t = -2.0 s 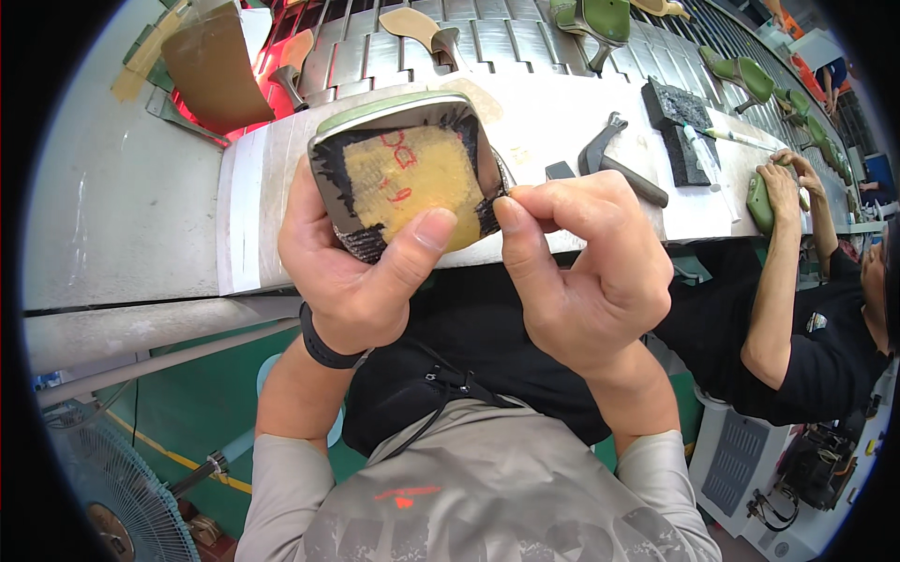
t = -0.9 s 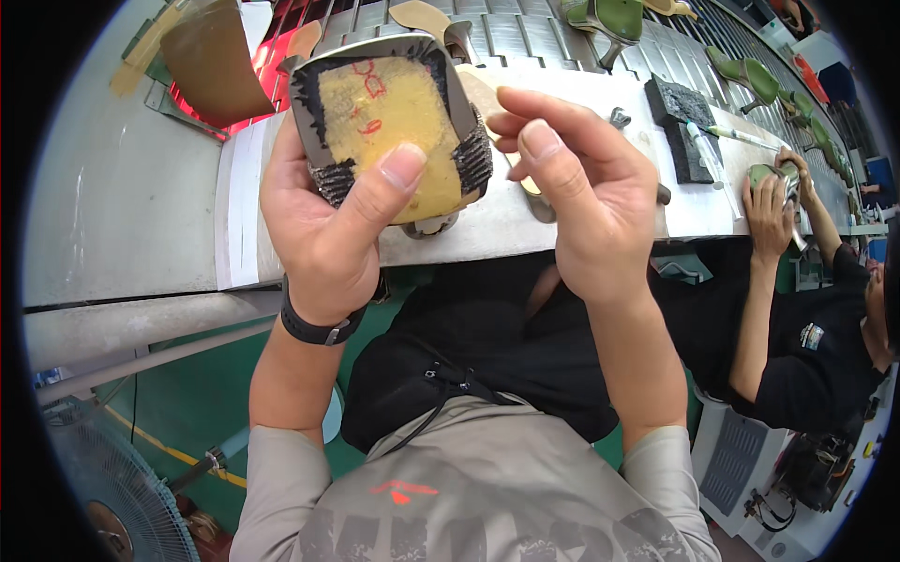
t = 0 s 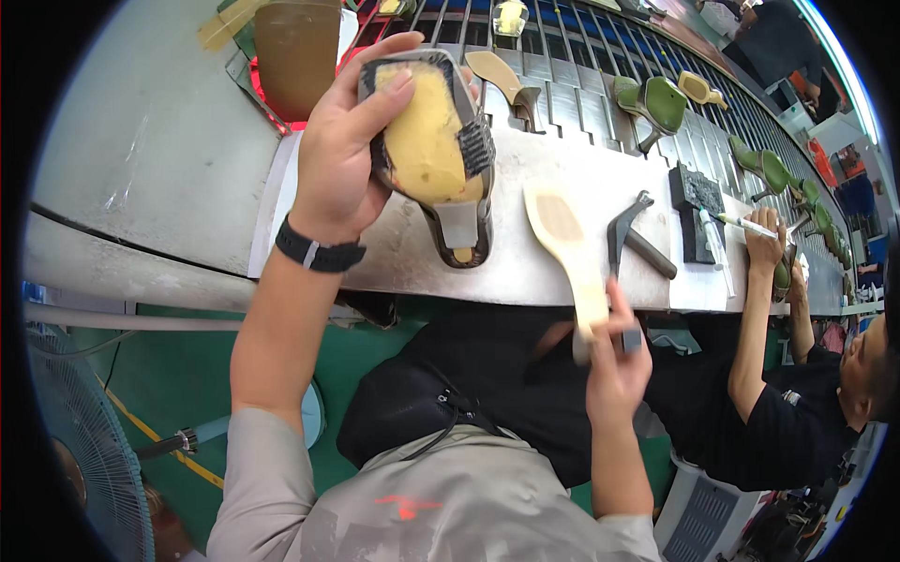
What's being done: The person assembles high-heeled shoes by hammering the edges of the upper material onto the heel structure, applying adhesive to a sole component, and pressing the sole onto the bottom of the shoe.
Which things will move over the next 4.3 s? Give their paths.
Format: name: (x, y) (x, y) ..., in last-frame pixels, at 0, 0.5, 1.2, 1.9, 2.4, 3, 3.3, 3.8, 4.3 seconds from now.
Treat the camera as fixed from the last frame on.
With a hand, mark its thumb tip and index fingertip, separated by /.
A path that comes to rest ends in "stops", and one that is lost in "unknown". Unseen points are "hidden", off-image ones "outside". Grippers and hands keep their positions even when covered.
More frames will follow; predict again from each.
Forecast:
green shoe last with metallic rhinestone upper: (429, 148) (523, 210) (469, 250) (524, 238) (478, 253) (498, 206) (504, 191) (519, 200) (501, 213)
tan sole with metallic high heel: (570, 260) (600, 336) (536, 307) (534, 319) (503, 330) (481, 207) (557, 187) (575, 198) (438, 253)
left hand: (405, 71)/(429, 43) (533, 167)/(540, 107) (528, 336)/(554, 203) (478, 247)/(565, 221) (497, 250)/(514, 241) (459, 31)/(509, 63) (491, 197)/(539, 106) (599, 196)/(576, 125) (462, 362)/(478, 160)
right hand: (594, 325)/(603, 291) (574, 357)/(557, 332) (540, 334)/(504, 342) (538, 338)/(506, 346) (485, 362)/(477, 372) (513, 284)/(494, 280) (572, 242)/(546, 231) (582, 232)/(558, 223) (504, 308)/(513, 302)

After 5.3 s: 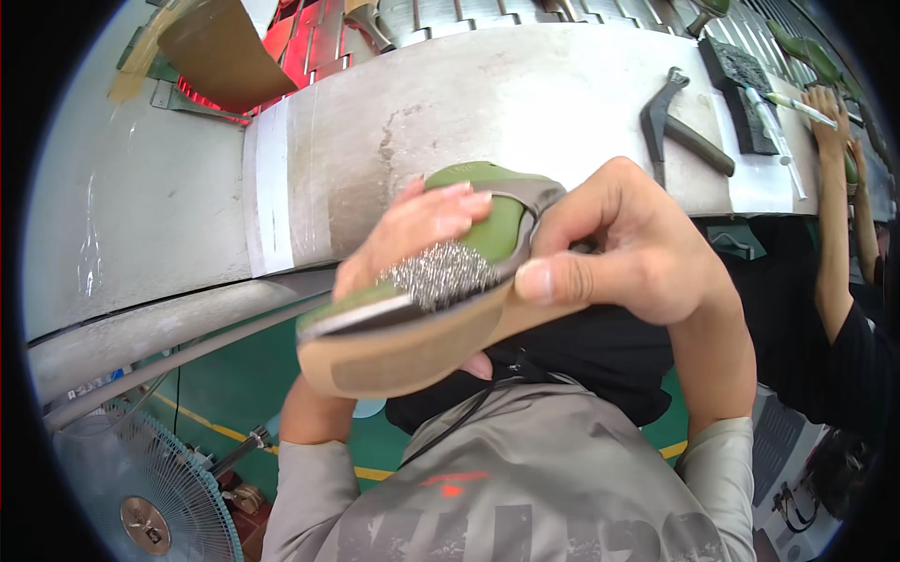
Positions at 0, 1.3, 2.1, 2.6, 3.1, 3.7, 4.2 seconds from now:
green shoe last with metallic rhinestone upper: (450, 253) (421, 152) (434, 200) (482, 189) (491, 192) (485, 189) (493, 197)
tan sole with metallic high heel: (429, 344) (452, 212) (456, 187) (513, 165) (524, 162) stops
left hand: (498, 367)/(466, 198) (317, 95)/(486, 119) (427, 53)/(483, 79) (488, 11)/(515, 46) (501, 19)/(523, 48) (490, 19)/(518, 46) (493, 21)/(517, 45)
right hand: (518, 280)/(535, 287) (496, 255)/(457, 238) (476, 140)/(450, 161) (494, 77)/(555, 94) (523, 145)/(546, 141) (490, 116)/(533, 141) (490, 120)/(549, 147)

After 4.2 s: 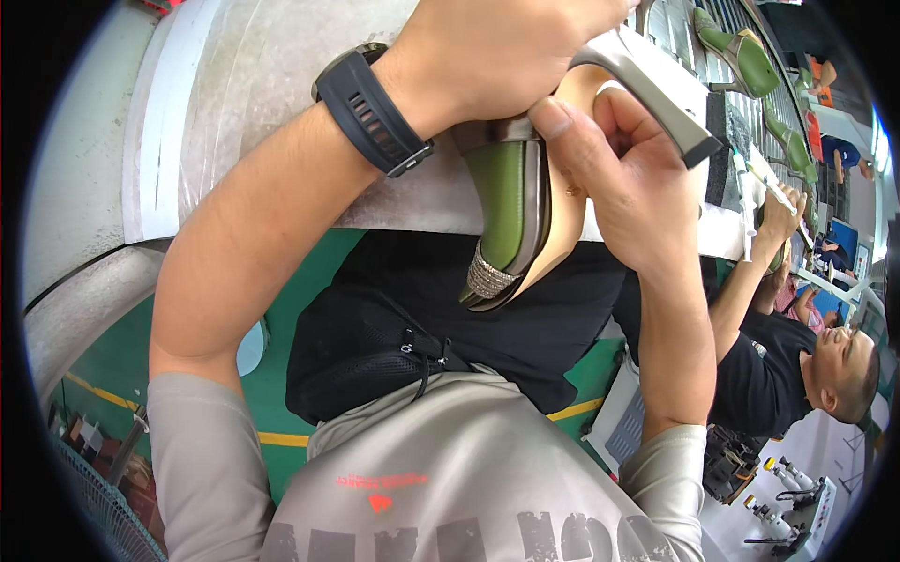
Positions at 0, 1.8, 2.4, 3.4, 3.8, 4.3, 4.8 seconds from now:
green shoe last with metallic rhinestone upper: (506, 197) (496, 132) (486, 141) (510, 118) (520, 118) (531, 105) (538, 102)
tan sole with metallic high heel: (570, 169) (456, 211) (436, 250) (468, 204) (476, 197) (476, 204) (518, 172)
dark cobbler's hammer: (673, 163) (673, 163) (673, 163) (673, 163) (673, 163) (673, 163) (658, 177)
left hand: (636, 6)/(617, 36) (443, 251)/(440, 130) (457, 260)/(454, 153) (456, 210)/(488, 111) (476, 243)/(498, 95) (518, 156)/(523, 67) (549, 158)/(548, 47)
right hand: (539, 100)/(587, 158) (480, 198)/(540, 98) (471, 193)/(520, 95) (510, 169)/(540, 76) (538, 179)/(553, 71) (570, 137)/(600, 54) (664, 174)/(668, 129)

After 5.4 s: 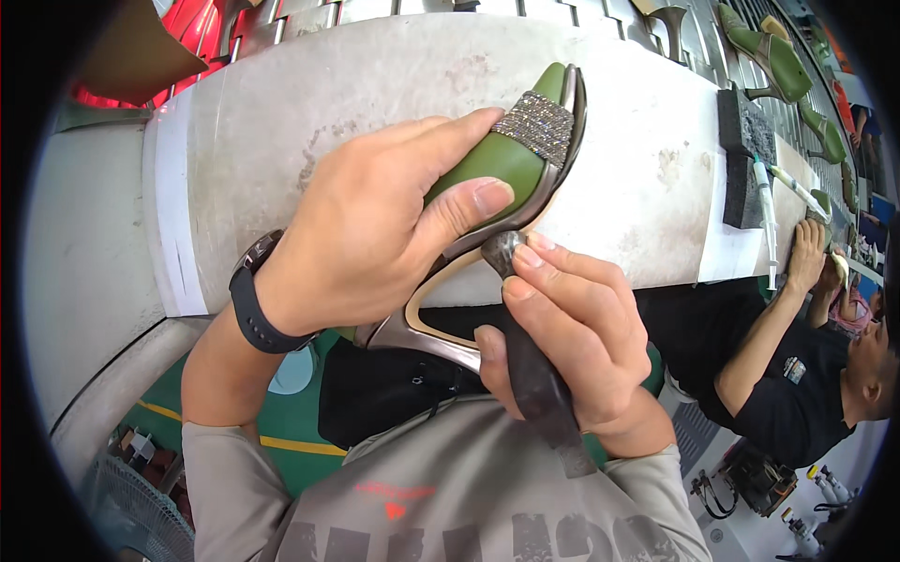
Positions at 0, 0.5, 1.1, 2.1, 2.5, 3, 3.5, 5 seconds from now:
green shoe last with metallic rhinestone upper: (499, 169) (480, 164) (509, 184) (520, 172) (527, 168) (523, 170) (517, 171) (404, 389)
tan sole with metallic high heel: (436, 288) (486, 251) (534, 211) (456, 339) (453, 342) (438, 348) (432, 349) (599, 469)
dark cobbler's hammer: (534, 358) (566, 338) (674, 202) (682, 223) (685, 80) (702, 185) (722, 129) outside
left hand: (493, 188)/(491, 114) (499, 190)/(486, 100) (497, 244)/(543, 74) (491, 248)/(530, 70) (502, 244)/(535, 68) (512, 238)/(528, 71) (504, 241)/(523, 78) (572, 398)/(731, 397)
right hand: (496, 311)/(520, 275) (488, 335)/(492, 275) (656, 175)/(620, 143) (625, 229)/(621, 169) (640, 54)/(615, 49) (644, 184)/(628, 141) (688, 116)/(656, 82) outside/(762, 497)

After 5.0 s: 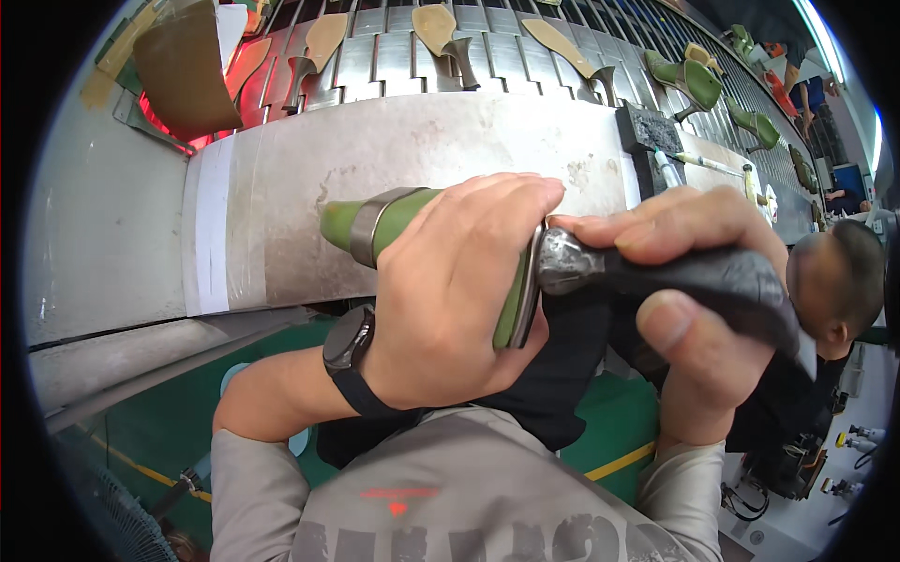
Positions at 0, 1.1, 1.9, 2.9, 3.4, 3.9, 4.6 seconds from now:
green shoe last with metallic rhinestone upper: (401, 232) (363, 211) (361, 213) (356, 211) (356, 214) (361, 217) (367, 224)
tan sole with metallic high heel: (534, 302) (378, 179) (378, 182) (390, 165) (378, 173) (389, 182) (408, 194)
dark cobbler's hammer: (675, 281) (521, 226) (525, 315) (530, 359) (521, 203) (518, 206) (478, 148)
left hand: (508, 274)/(554, 179) (449, 280)/(412, 240) (434, 272)/(411, 241) (452, 284)/(410, 239) (459, 286)/(409, 238) (451, 280)/(419, 244) (442, 286)/(439, 268)
right hand: (648, 318)/(640, 237) (489, 225)/(468, 209) (483, 319)/(479, 280) (510, 378)/(496, 333) (545, 171)/(516, 161) (520, 133)/(488, 163) (460, 79)/(438, 115)

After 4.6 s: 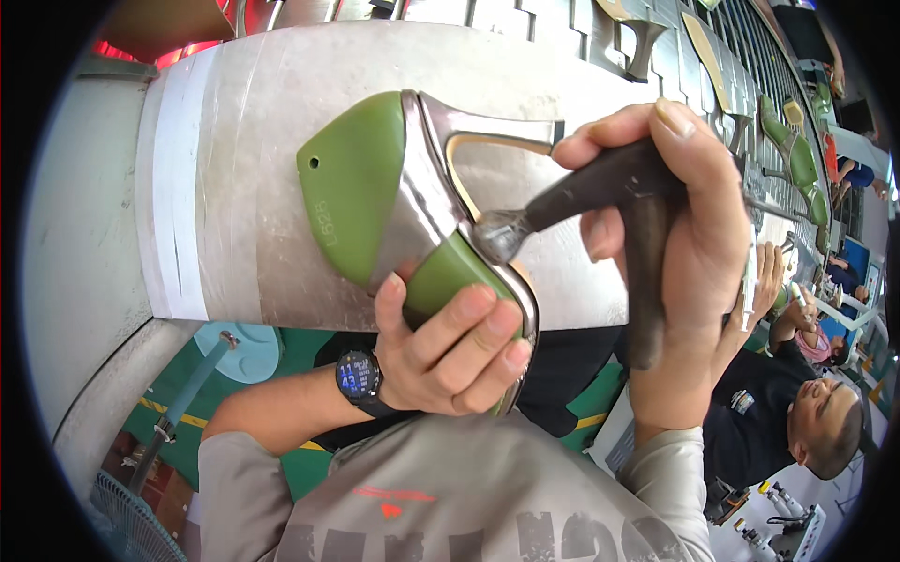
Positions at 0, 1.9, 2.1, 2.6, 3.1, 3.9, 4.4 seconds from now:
green shoe last with metallic rhinestone upper: (408, 218) (438, 218) (430, 226) (380, 210) (631, 150) outside outside
tan sole with metallic high heel: (461, 162) (471, 139) (456, 135) (384, 296) (580, 254) (629, 52) hidden
dark cobbler's hammer: (626, 190) (632, 358) (645, 322) (642, 229) (672, 253) stops
tan sole with metallic high heel: (710, 77) (710, 77) (710, 77) (710, 77) (710, 77) (712, 71) outside
left hand: (506, 339)/(519, 340) (548, 331)/(545, 314) (546, 330)/(541, 306) (374, 444)/(283, 296) (406, 207)/(473, 147) (568, 206)/(583, 163) (556, 235)/(566, 178)
right hand: (676, 100)/(604, 125) (745, 398)/(718, 371) (743, 346)/(701, 327) (660, 276)/(672, 240) (744, 235)/(679, 145) (730, 106)/(740, 94) (727, 3)/(758, 20)

